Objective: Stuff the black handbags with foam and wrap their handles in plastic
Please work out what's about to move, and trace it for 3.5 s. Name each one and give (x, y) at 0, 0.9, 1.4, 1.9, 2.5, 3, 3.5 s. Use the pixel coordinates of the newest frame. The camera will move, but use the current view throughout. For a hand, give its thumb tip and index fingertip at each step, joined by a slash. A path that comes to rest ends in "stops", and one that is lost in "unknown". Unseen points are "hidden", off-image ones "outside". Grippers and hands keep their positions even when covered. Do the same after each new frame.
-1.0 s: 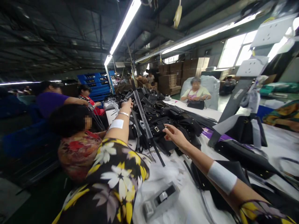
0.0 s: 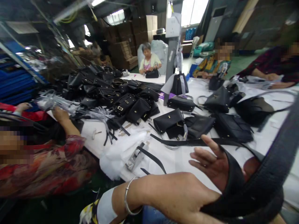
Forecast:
bunch of black straps: (234, 184) (217, 161) (235, 177) (232, 178) (226, 174) (220, 152) (196, 163)
left hand: outside (226, 180)/(210, 171) (247, 200)/(224, 185) (242, 202)/(219, 187) (236, 185)/(225, 187) (220, 163)/(219, 175) unknown
right hand: (232, 156)/(194, 139) (224, 213)/(229, 203) outside (255, 195)/(270, 195) (250, 207)/(246, 197) (217, 173)/(208, 168) (246, 142)/(242, 141)

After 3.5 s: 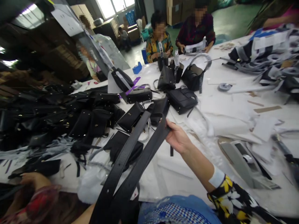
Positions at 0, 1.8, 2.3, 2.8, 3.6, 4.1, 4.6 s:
bunch of black straps: (131, 162) hidden (149, 165) stops
black leather strap: hidden hidden hidden hidden (115, 196) (97, 221) (106, 215)
clear plastic sleeve: hidden hidden hidden hidden (71, 182) (74, 208) (90, 208)

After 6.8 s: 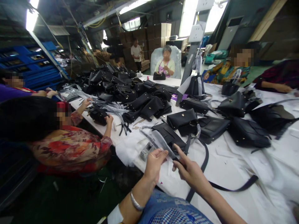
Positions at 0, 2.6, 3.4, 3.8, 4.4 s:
bunch of black straps: (204, 165) hidden (198, 170) (200, 170) hidden
black leather strap: (174, 157) (122, 104) hidden hidden hidden
clear plastic sleeve: (160, 142) (121, 103) hidden hidden hidden
left hand: (167, 149)/(167, 150) (109, 90)/(111, 91) (180, 171)/(179, 172) (188, 168)/(185, 161) (199, 170)/(199, 173)
right hand: (175, 162)/(175, 145) (133, 113)/(134, 107) (189, 173)/(188, 168) (182, 159)/(183, 160) (217, 145)/(212, 142)

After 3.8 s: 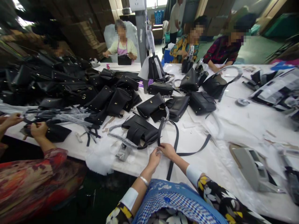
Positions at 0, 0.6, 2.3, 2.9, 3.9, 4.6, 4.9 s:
black leather strap: hidden (172, 141) (155, 140) (149, 151) (158, 165) (158, 163) (158, 161)
clear plastic sleeve: hidden hidden (117, 150) (136, 151) (131, 145) (130, 146) (130, 148)
left hand: (163, 152)/(160, 146) (170, 152)/(171, 153) (114, 143)/(115, 143) (134, 147)/(135, 146) (138, 141)/(137, 142) (137, 143)/(137, 143) (136, 144)/(136, 144)
right hand: (157, 145)/(159, 145) (177, 128)/(174, 126) (155, 147)/(153, 146) (143, 145)/(142, 150) (165, 176)/(160, 171) (166, 172)/(161, 165) (166, 172)/(163, 165)

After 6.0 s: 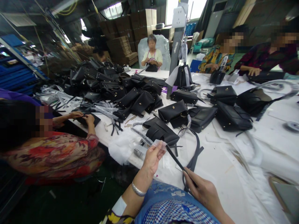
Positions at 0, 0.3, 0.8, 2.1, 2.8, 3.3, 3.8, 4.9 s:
black leather strap: (180, 165) (178, 162) (172, 153) (179, 153) (177, 157) (155, 124) (104, 98) hidden
clear plastic sleeve: (159, 146) (164, 148) (159, 138) (156, 132) (170, 138) (155, 124) (102, 97) hidden
black leather strap: (197, 152) (197, 152) (197, 152) (197, 152) (197, 152) (197, 152) hidden (201, 162)
left hand: (162, 143)/(162, 143) (172, 151)/(172, 150) (170, 150)/(171, 150) (167, 140)/(167, 140) (181, 151)/(182, 151) (119, 123)/(123, 125) (88, 85)/(88, 80) (183, 166)/(182, 165)
right hand: (187, 177)/(182, 170) (180, 165)/(176, 161) (177, 162)/(177, 145) (176, 149)/(171, 138) (177, 139)/(172, 125) unknown

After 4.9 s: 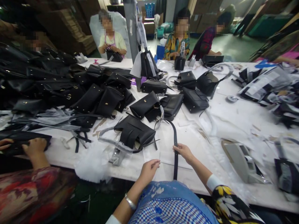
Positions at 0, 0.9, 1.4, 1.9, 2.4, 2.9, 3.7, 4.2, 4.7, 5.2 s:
black leather strap: (176, 152) (179, 163) (179, 165) (175, 169) (157, 168) (128, 177) (135, 176) (141, 172) (136, 180) (132, 174)
clear plastic sleeve: hidden hidden hidden hidden (104, 170) (123, 167) (137, 177) (120, 160) (121, 158) (127, 153)
left hand: (161, 163)/(161, 161) (175, 170)/(176, 177) (147, 159)/(146, 159) (139, 161)/(138, 160) (102, 165)/(103, 165) (125, 163)/(125, 158) (143, 171)/(144, 171) (121, 156)/(122, 156) (123, 155)/(123, 156) (132, 160)/(133, 160)
right hand: (172, 144)/(173, 149) (179, 149)/(172, 148) (175, 156)/(173, 149) (172, 160)/(169, 162) (157, 168)/(157, 172) (133, 182)/(134, 183) (135, 160)/(135, 163) (149, 179)/(149, 182) (146, 179)/(147, 183) (140, 168)/(143, 145)

